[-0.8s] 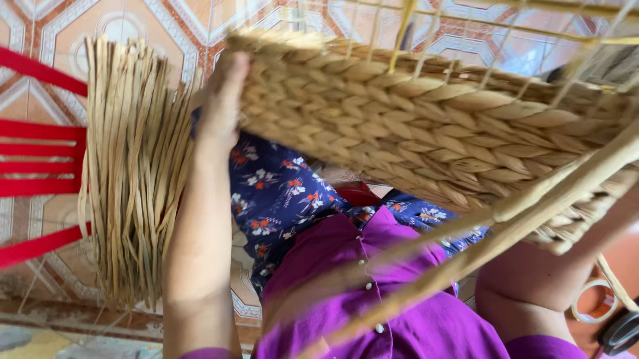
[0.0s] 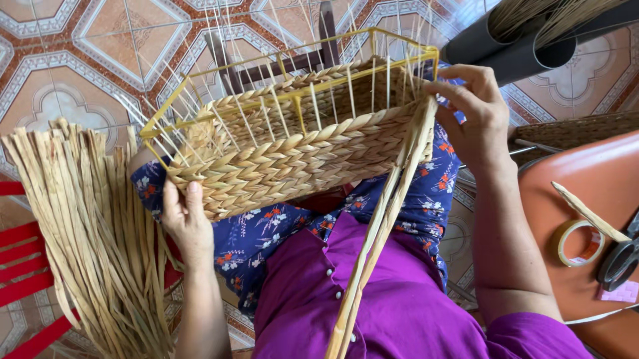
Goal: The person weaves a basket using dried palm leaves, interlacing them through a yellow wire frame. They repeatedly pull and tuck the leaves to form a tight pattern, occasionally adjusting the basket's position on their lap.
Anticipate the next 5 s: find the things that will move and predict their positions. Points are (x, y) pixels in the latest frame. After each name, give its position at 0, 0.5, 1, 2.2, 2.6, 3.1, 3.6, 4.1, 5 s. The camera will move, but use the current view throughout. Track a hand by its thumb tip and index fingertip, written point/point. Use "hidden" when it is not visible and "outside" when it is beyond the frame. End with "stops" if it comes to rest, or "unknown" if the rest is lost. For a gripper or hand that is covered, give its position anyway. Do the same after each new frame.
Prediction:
woven basket with yellow wire frame: (295, 135) (286, 129) (285, 124) (286, 126) (280, 122) stops
dried palm leaf strand: (374, 224) (272, 147) (421, 32) (230, 178) (230, 178) (230, 178) (265, 209) (358, 111) (303, 175)
dried palm leaf strand: (384, 229) (384, 229) (384, 229) (313, 179) (397, 199) (249, 49) (347, 119) (299, 194) (387, 119)
left hand: (191, 182)/(179, 163) (362, 138)/(369, 128) (409, 72)/(407, 75) (378, 94)/(378, 110) (391, 85)/(404, 70) (386, 105)/(381, 80) (356, 125)/(335, 119) (357, 140)/(371, 110) (374, 103)/(370, 103)
right hand: (434, 104)/(429, 85) (414, 78)/(420, 66) (427, 70)/(432, 65) (404, 100)/(402, 80) (406, 79)/(407, 71) (394, 85)/(390, 81) (395, 85)/(400, 80) (391, 93)/(389, 86) (394, 89)/(394, 84)

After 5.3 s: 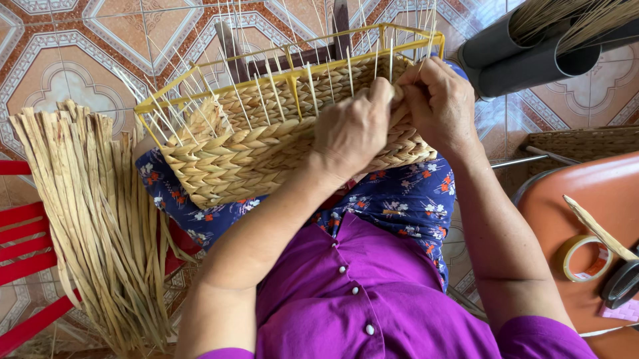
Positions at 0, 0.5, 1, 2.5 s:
dried palm leaf strand: (395, 98) (401, 99) (288, 139) (262, 120)
dried palm leaf strand: (398, 116) (362, 147) (327, 176) (359, 130)
left hand: (388, 91)/(380, 98) (391, 92)/(388, 95) (283, 145)/(270, 153) (344, 97)/(337, 103)
right hand: (405, 81)/(405, 77) (405, 81)/(407, 78) (410, 73)/(423, 72) (396, 83)/(405, 81)

